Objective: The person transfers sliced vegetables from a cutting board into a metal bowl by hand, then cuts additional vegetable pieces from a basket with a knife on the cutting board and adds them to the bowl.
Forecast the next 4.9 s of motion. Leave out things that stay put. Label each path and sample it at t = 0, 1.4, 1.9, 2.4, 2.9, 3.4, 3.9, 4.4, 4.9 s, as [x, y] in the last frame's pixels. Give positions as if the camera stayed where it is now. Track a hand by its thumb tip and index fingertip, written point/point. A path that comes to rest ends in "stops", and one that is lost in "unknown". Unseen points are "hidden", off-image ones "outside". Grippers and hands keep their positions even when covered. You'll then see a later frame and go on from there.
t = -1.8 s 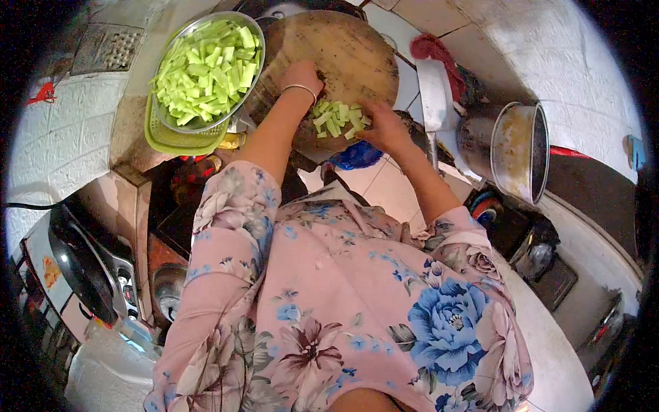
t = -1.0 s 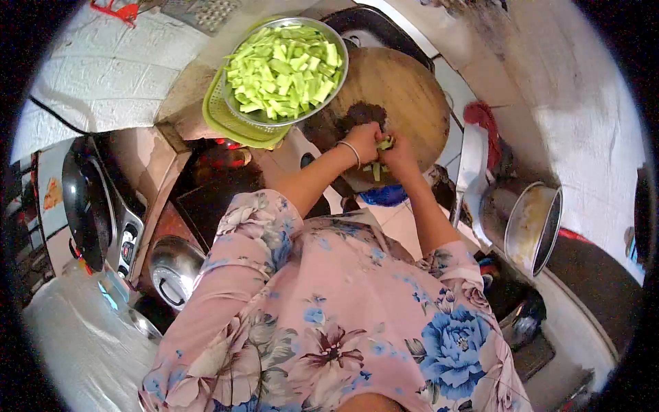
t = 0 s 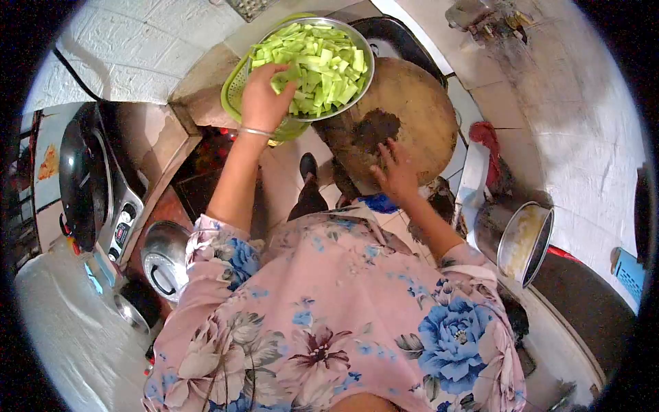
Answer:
round metal bowl of sliced green vegetables: [312, 69] [309, 67] [337, 85] [351, 90] [355, 90] stops
steel cleaver: [474, 177] [474, 177] [474, 177] [474, 177] [474, 177] [474, 177] [474, 177] [474, 177] [445, 163]
single green vegetable slice: [371, 173] [371, 173] [371, 173] [371, 173] [371, 173] [347, 177] [378, 117] hidden hidden
left hand: [291, 85]/[284, 66] [273, 106]/[281, 91] [284, 121]/[294, 107] [292, 116]/[298, 108] [298, 112]/[300, 109] [284, 113]/[289, 108] [255, 159]/[261, 152] [252, 163]/[257, 158] [223, 90]/[226, 88]
right hand: [376, 165]/[383, 145] [330, 25]/[340, 26] [340, 59]/[345, 36] [447, 128]/[438, 129] [343, 173]/[352, 170] [330, 183]/[339, 174] [330, 108]/[343, 106] [366, 139]/[373, 134] [427, 202]/[453, 191]

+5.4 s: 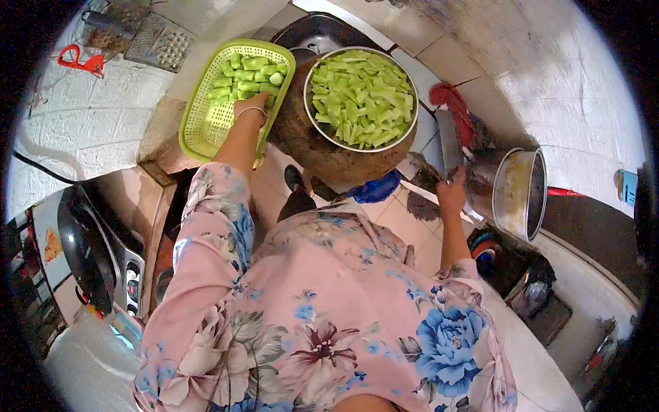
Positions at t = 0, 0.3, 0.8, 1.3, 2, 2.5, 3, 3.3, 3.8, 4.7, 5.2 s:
steel cleaver: [449, 144] [451, 159] [338, 157] [323, 166] [320, 163] [322, 156] [340, 152] [336, 158] [330, 153] [325, 154] [324, 154]
peeled green vegetable chunk: [268, 91] [266, 90] [315, 155] [316, 157] [317, 159] [315, 156] [316, 154] stops
left hand: [264, 95]/[258, 104] [260, 91]/[250, 97] [320, 159]/[309, 152] [316, 157]/[309, 156] [313, 158]/[306, 155] [316, 157]/[310, 157] [322, 153]/[306, 150] stops
right hand: [445, 183]/[463, 169] [433, 202]/[441, 190] [359, 188]/[360, 185] [358, 199]/[360, 190] [358, 198]/[356, 186] [355, 189]/[355, 184] [362, 187]/[366, 188] [360, 190]/[361, 188] [358, 187]/[361, 185] [353, 187]/[358, 186] [353, 185]/[357, 186]

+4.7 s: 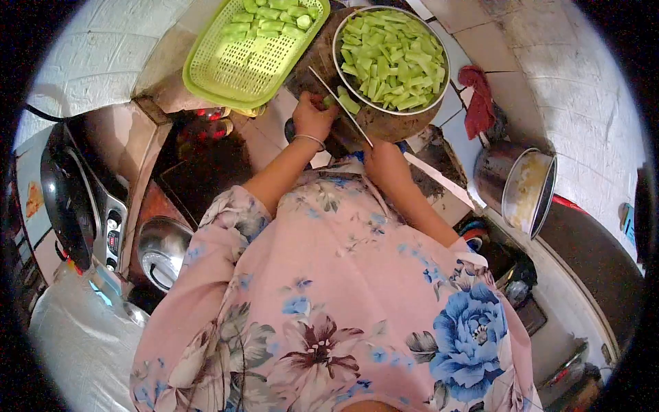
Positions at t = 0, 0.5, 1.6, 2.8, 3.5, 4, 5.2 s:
steel cleaver: [339, 104] [339, 104] [350, 108] [351, 110] [344, 105] [350, 104] [351, 103]
left hand: [333, 106]/[318, 101] [334, 106]/[315, 100] [339, 114]/[322, 106] [340, 110]/[333, 111] [342, 109]/[334, 111] [342, 110]/[333, 110] [331, 108]/[327, 112]

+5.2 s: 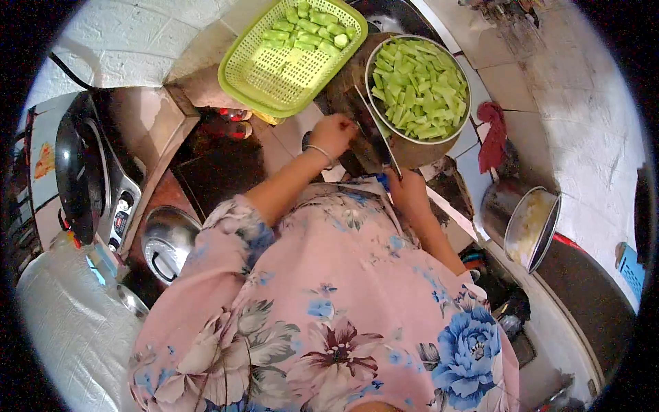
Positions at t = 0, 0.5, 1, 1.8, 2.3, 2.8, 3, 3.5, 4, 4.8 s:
peeled green vegetable chunk: [271, 43] [274, 28] [319, 72] [359, 123] [359, 123] [358, 123] [359, 123] [361, 128] [361, 124] [358, 120]
left hand: [356, 128]/[351, 131] [270, 38]/[271, 26] [315, 86]/[309, 67] [359, 127]/[349, 118] stops

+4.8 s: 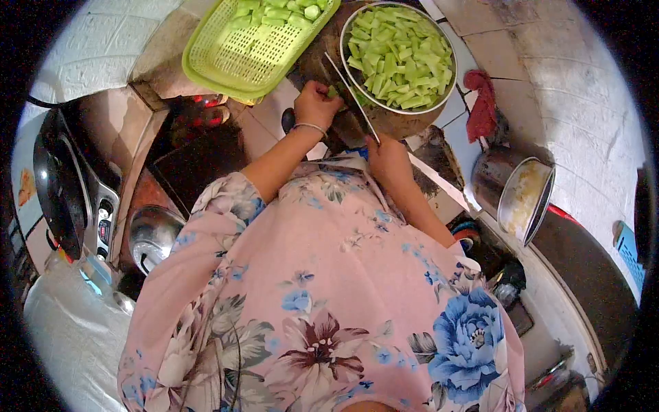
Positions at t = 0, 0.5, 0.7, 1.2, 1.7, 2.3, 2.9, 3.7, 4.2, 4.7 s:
left hand: [338, 101]/[322, 94] [339, 99]/[323, 93] [337, 99]/[322, 93] [338, 100]/[323, 93] [339, 101]/[325, 101] [336, 102]/[329, 103] [337, 100]/[326, 104] [338, 99]/[330, 104] [326, 87]/[321, 87] [280, 22]/[285, 4]

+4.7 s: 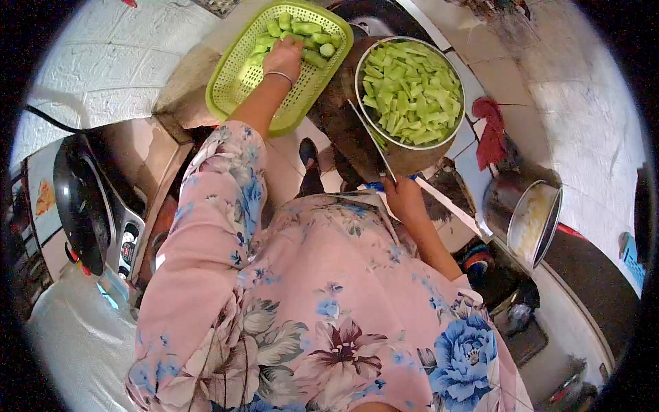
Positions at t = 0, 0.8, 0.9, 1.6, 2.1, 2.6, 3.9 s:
steel cleaver: [369, 139] [374, 138] [372, 136] [364, 130] [367, 137] [370, 131] [355, 139]
peeled green vegetable chunk: [292, 39] [349, 135] [349, 134] [347, 135] [348, 137] [346, 139] [344, 134]
left hand: [297, 60]/[300, 42] [351, 137]/[339, 129] [351, 135]/[339, 129] [350, 135]/[342, 130] [348, 135]/[342, 130] [354, 137]/[340, 134] [348, 139]/[336, 139]

